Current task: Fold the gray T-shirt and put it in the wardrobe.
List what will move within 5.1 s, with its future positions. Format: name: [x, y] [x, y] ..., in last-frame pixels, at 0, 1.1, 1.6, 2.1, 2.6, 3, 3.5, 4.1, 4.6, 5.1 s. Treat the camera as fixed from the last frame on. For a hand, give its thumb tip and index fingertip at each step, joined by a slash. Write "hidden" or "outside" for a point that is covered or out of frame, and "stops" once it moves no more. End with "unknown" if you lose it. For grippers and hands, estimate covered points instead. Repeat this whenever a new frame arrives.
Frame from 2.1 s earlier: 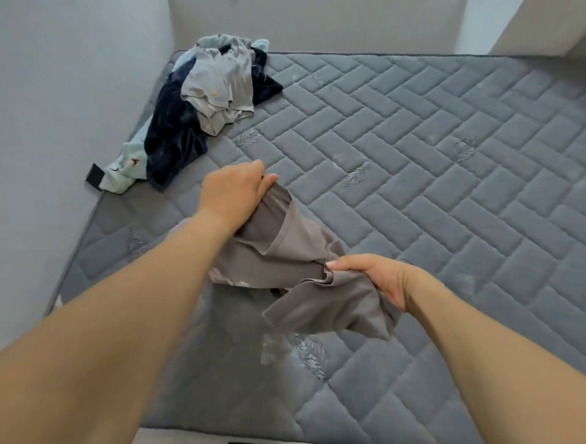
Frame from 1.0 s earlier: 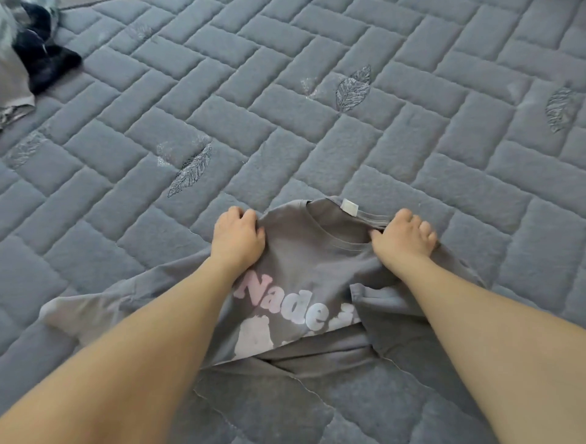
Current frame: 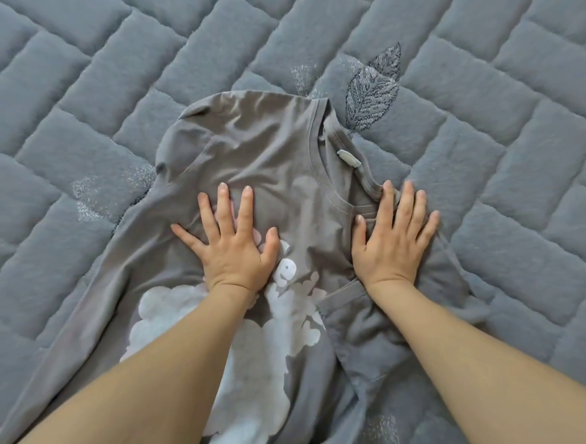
gray printed T-shirt: [270, 325] [246, 359] [213, 423] [218, 403] [198, 419] [194, 403] [241, 348] [231, 329] [223, 331] [224, 331]
left hand: [270, 230]/[245, 191] outside outside outside outside [56, 412]/[23, 381] [182, 319]/[156, 270] [184, 144]/[199, 168] [195, 142]/[203, 137] [112, 106]/[111, 52]
right hand: [363, 218]/[391, 186] outside outside outside outside [165, 378]/[174, 336] [243, 251]/[276, 211] [262, 251]/[280, 212] stops

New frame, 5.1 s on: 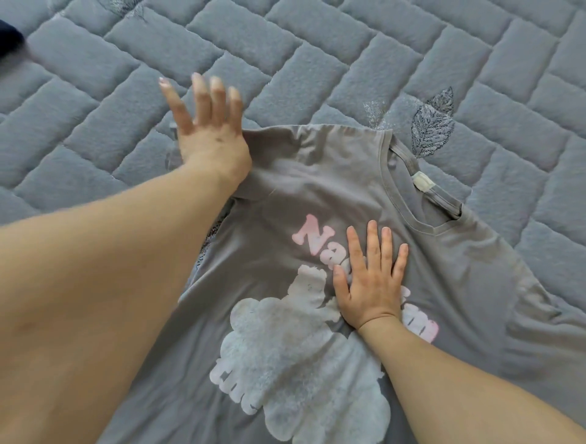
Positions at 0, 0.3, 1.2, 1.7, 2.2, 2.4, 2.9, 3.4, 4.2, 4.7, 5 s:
gray printed T-shirt: [316, 339] [308, 336] [320, 342] [317, 362] [327, 425] [321, 409] [314, 431] [319, 430] [344, 380] [366, 355] [374, 340]
left hand: [223, 129]/[229, 85] [237, 135]/[228, 111] [286, 285]/[278, 242] [284, 290]/[269, 253] outside outside outside outside [398, 294]/[381, 253] [395, 185]/[394, 157] [395, 186]/[394, 158]
right hand: [339, 264]/[355, 227] [339, 264]/[353, 227] [337, 261]/[352, 225] [349, 286]/[354, 252] [448, 431]/[475, 406] outside outside [578, 398]/[579, 397] [471, 239]/[478, 230] [498, 235]/[496, 236] [499, 238]/[503, 229]

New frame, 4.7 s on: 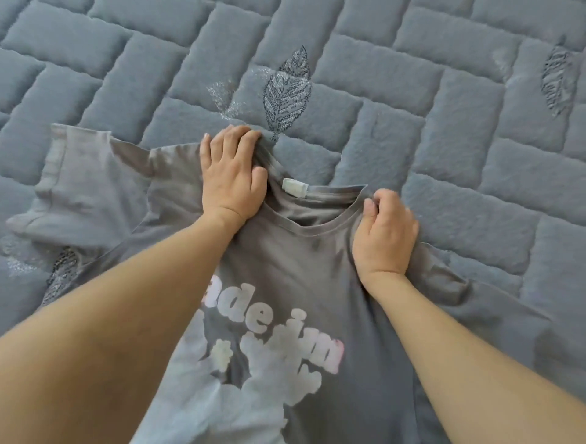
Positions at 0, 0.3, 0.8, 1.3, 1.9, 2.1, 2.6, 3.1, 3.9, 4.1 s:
gray printed T-shirt: [243, 366] [242, 349] [244, 367] [211, 405] [232, 370] [227, 369] [208, 379] [179, 393] [209, 394] [223, 405]
left hand: [254, 171]/[254, 140] [259, 172]/[257, 142] [245, 156]/[245, 145] [210, 218]/[220, 186] [235, 205]/[218, 167] [229, 208]/[215, 168] [168, 198]/[167, 161] [64, 164]/[59, 150] [216, 300]/[192, 257] [221, 299]/[197, 258]
right hand: [375, 201]/[377, 202] [380, 203]/[387, 192] [380, 208]/[381, 203] [298, 293]/[305, 247] [291, 252]/[311, 212] [290, 229]/[311, 196] [256, 219]/[274, 187] [261, 220]/[276, 186] stops

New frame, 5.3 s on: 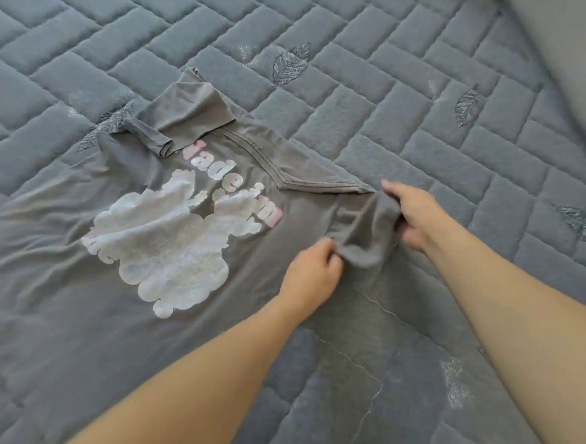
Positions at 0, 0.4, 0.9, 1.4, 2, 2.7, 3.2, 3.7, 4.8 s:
gray printed T-shirt: [174, 238] [168, 233] [170, 239] [166, 240] [162, 265] [155, 247] [235, 189] [236, 181] [253, 180]
left hand: [332, 254]/[332, 257] [246, 217]/[229, 189] [246, 233]/[229, 202] [242, 221]/[231, 191] [31, 322]/[24, 286] [11, 190]/[26, 195] [212, 102]/[194, 100] [220, 121]/[194, 101] [130, 150]/[122, 124]
right hand: [379, 184]/[377, 189] [290, 193]/[312, 168] [293, 199]/[311, 176] [292, 203]/[312, 182] [78, 382]/[116, 321] [159, 318]/[157, 322] [324, 162]/[326, 155] [321, 169]/[325, 163] [193, 175]/[214, 152]

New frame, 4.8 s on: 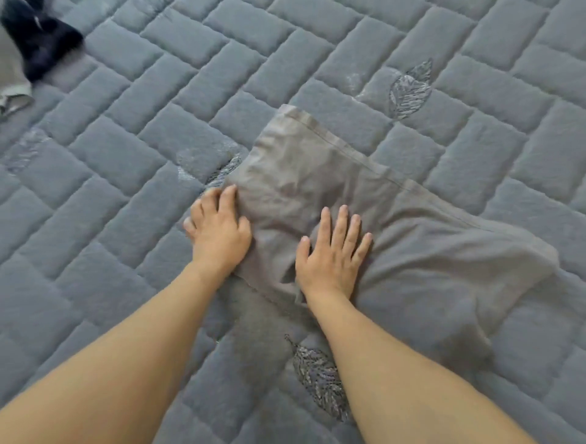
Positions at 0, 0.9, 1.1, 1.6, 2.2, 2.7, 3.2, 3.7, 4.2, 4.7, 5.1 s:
gray printed T-shirt: [375, 247] [338, 237] [343, 242] [340, 240] [341, 244] [352, 245] [321, 230] [347, 263] [217, 315] hidden [225, 425]
left hand: [241, 217]/[231, 188] [208, 209]/[203, 221] [205, 208]/[201, 222] [211, 181]/[203, 212] [234, 168]/[219, 182] [232, 185]/[215, 197] [237, 188]/[217, 198] [240, 193]/[227, 183] [68, 259]/[51, 268] unknown
right hand: [305, 240]/[325, 211] [305, 239]/[330, 210] [298, 243]/[326, 210] [322, 257]/[347, 223] [322, 258]/[344, 224] [290, 202]/[313, 169] [277, 131]/[298, 126] [286, 153]/[303, 148] [186, 163]/[191, 167] unknown

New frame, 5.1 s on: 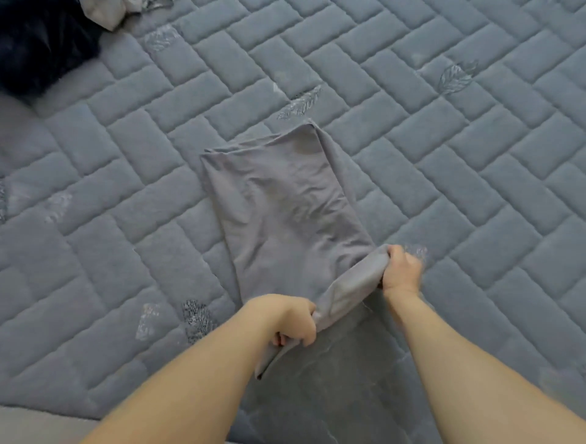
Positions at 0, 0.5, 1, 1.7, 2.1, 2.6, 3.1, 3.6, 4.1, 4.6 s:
gray printed T-shirt: [288, 238] [276, 188] [275, 193] [275, 192] [285, 192] [282, 194] [277, 189] [281, 187] stops
left hand: [305, 340]/[308, 331] [219, 164]/[221, 166] [233, 159]/[226, 160] [235, 154]/[227, 155] [256, 151]/[249, 146] [258, 162]/[249, 150] [256, 156]/[250, 143] [278, 216]/[272, 188] [221, 160]/[215, 163] [228, 163]/[214, 167]
right hand: [389, 249]/[377, 259] [333, 108]/[327, 123] [315, 131]/[321, 141] [314, 126]/[321, 133] [330, 118]/[339, 124] [322, 131]/[330, 132] [308, 136]/[323, 117] [303, 181]/[313, 160] [306, 178]/[315, 158] [282, 205]/[297, 178]

